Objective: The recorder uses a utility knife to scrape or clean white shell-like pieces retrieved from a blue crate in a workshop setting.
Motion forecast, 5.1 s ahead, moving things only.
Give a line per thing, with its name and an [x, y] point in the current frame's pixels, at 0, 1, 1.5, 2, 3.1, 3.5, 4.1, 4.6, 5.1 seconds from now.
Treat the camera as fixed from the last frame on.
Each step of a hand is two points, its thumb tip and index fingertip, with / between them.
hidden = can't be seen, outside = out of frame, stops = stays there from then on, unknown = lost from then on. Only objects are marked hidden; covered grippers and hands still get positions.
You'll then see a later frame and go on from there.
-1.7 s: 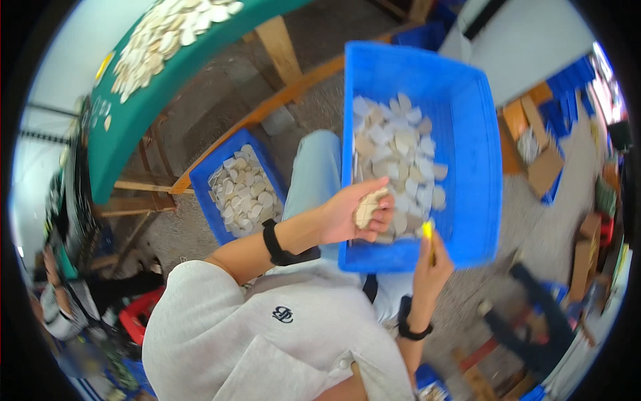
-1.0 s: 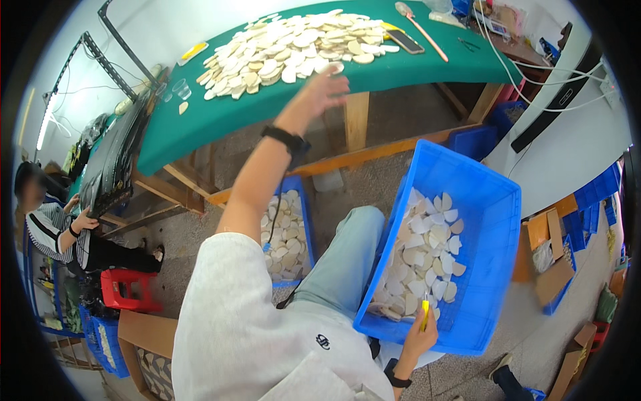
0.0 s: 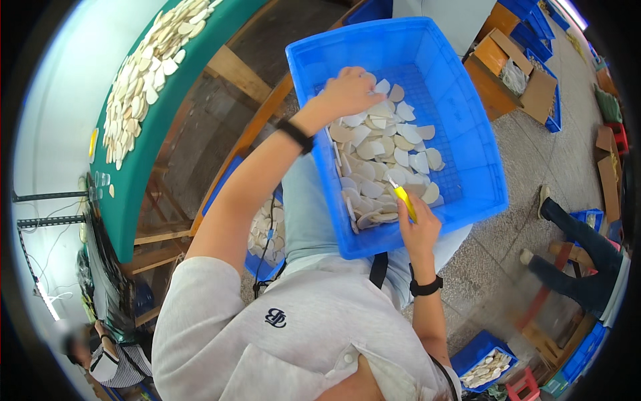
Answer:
yellow utility knife: [404, 196] [449, 199] [464, 202] [456, 208] [403, 215] [399, 212] [406, 207] [394, 211] [399, 206]
white half-round shell-like piece: hidden [427, 119] [418, 191] [379, 189] [368, 193] [364, 194] [352, 188] [363, 186] [361, 190]
left hand: [379, 102]/[371, 85] [416, 127]/[413, 117] [409, 202]/[410, 149] [385, 185]/[406, 187] [389, 197]/[381, 194] [385, 194]/[374, 200] [357, 154]/[364, 191] [383, 191]/[374, 191] [383, 193]/[373, 195]
right hand: [403, 203]/[409, 193] [431, 201]/[435, 192] [436, 207]/[435, 207] [430, 216]/[431, 205] [400, 229]/[411, 201] [399, 225]/[408, 199] [403, 219]/[412, 197] [393, 225]/[401, 200] [396, 219]/[407, 195]

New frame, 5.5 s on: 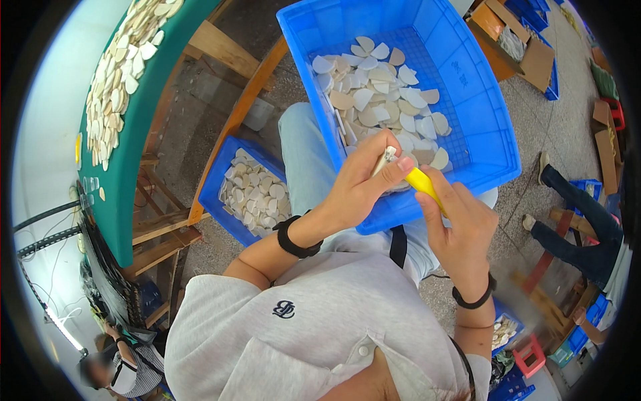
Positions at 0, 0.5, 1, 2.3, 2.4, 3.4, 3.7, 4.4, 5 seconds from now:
yellow utility knife: [421, 181] [449, 161] [443, 169] [422, 188] [421, 188] [436, 168] [427, 166] [421, 164] [417, 163]
white half-round shell-like piece: [384, 161] [374, 165] [371, 167] [386, 166] [386, 166] [371, 162] [372, 161] [325, 134] hidden
left hand: [409, 161]/[394, 169] [379, 129]/[379, 167] [375, 127]/[374, 168] [412, 171]/[395, 159] [411, 172]/[394, 160] [375, 123]/[375, 164] [361, 113]/[374, 159] [303, 116]/[329, 106] [227, 69]/[241, 66]
right hand: [420, 197]/[429, 169] [446, 173]/[454, 154] [443, 180]/[450, 163] [418, 203]/[432, 174] [418, 203]/[432, 174] [436, 178]/[441, 166] [427, 175]/[434, 165] [420, 171]/[426, 161] [416, 170]/[422, 164]

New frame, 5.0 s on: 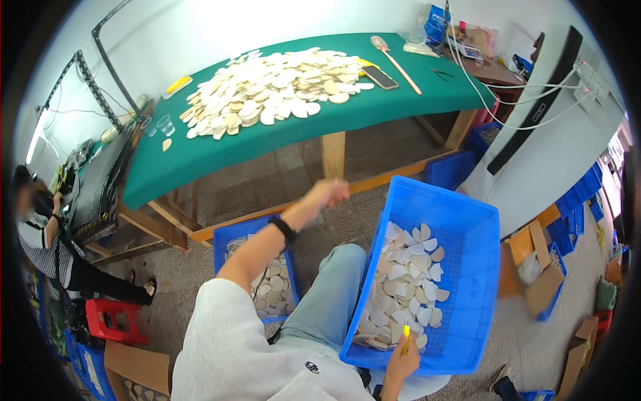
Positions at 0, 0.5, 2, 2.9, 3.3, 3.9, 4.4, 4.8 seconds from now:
yellow utility knife: [407, 334] [397, 324] [405, 331] [405, 328] stops
left hand: [339, 182]/[346, 186] [351, 262]/[348, 245] [366, 222]/[369, 215] [398, 264]/[413, 253] [395, 255]/[394, 252] [385, 277]/[396, 260] [411, 280]/[416, 273] [423, 298]/[429, 285]
right hand: [404, 338]/[410, 336] [391, 331]/[400, 328] [397, 337]/[411, 332] [397, 333]/[416, 325] stops

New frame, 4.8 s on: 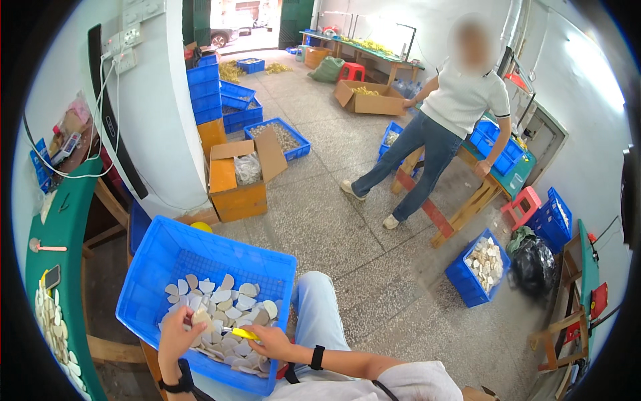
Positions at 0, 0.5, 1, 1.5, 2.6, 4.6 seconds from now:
beige half-round shell-like piece: [201, 319] [217, 350] [212, 356] [222, 354] [223, 353] hidden
left hand: [205, 327]/[194, 319] [215, 348]/[209, 350] [215, 358]/[207, 360] [229, 355]/[220, 357] [229, 355]/[219, 356] unknown

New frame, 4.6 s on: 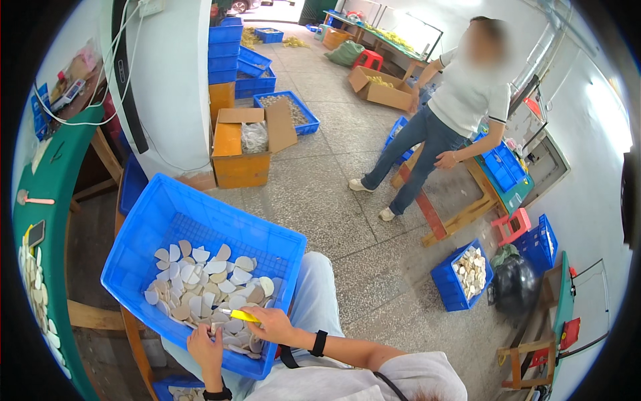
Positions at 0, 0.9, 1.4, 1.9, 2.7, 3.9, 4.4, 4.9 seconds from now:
yellow utility knife: [242, 316] [243, 315] [243, 318] [247, 315] [253, 304] [250, 337] [247, 338] [244, 330]
beige half-round shell-like piece: hidden hidden [214, 329] [214, 329] [225, 328] [221, 346] stops
right hand: [249, 323]/[243, 308] [250, 322]/[242, 307] [250, 325]/[244, 311] [250, 322]/[245, 308] [242, 319]/[240, 318] [254, 342]/[240, 326] [254, 345]/[241, 329] [250, 338]/[238, 321]

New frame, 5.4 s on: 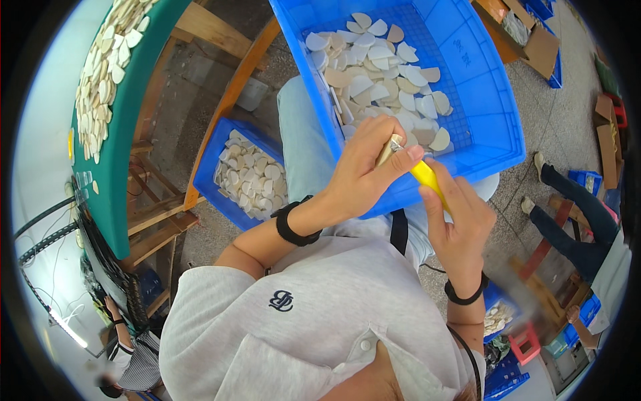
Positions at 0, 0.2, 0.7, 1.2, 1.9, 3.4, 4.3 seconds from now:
yellow utility knife: [424, 174] [424, 170] [438, 159] [423, 169] [439, 154] [428, 145] [414, 141]
beige half-round shell-like piece: [388, 150] [387, 150] [376, 148] [388, 144] [380, 145] [330, 119] hidden
left hand: [419, 154]/[397, 156] [419, 150]/[396, 156] [384, 113]/[388, 150] [415, 146]/[397, 152] [392, 118]/[386, 153] [321, 102]/[345, 97] [282, 68]/[281, 57]
right hand: [422, 190]/[433, 163] [422, 188]/[433, 161] [439, 171]/[447, 151] [420, 184]/[430, 158] [434, 168]/[444, 149] [427, 150]/[432, 143] [413, 149]/[418, 139]

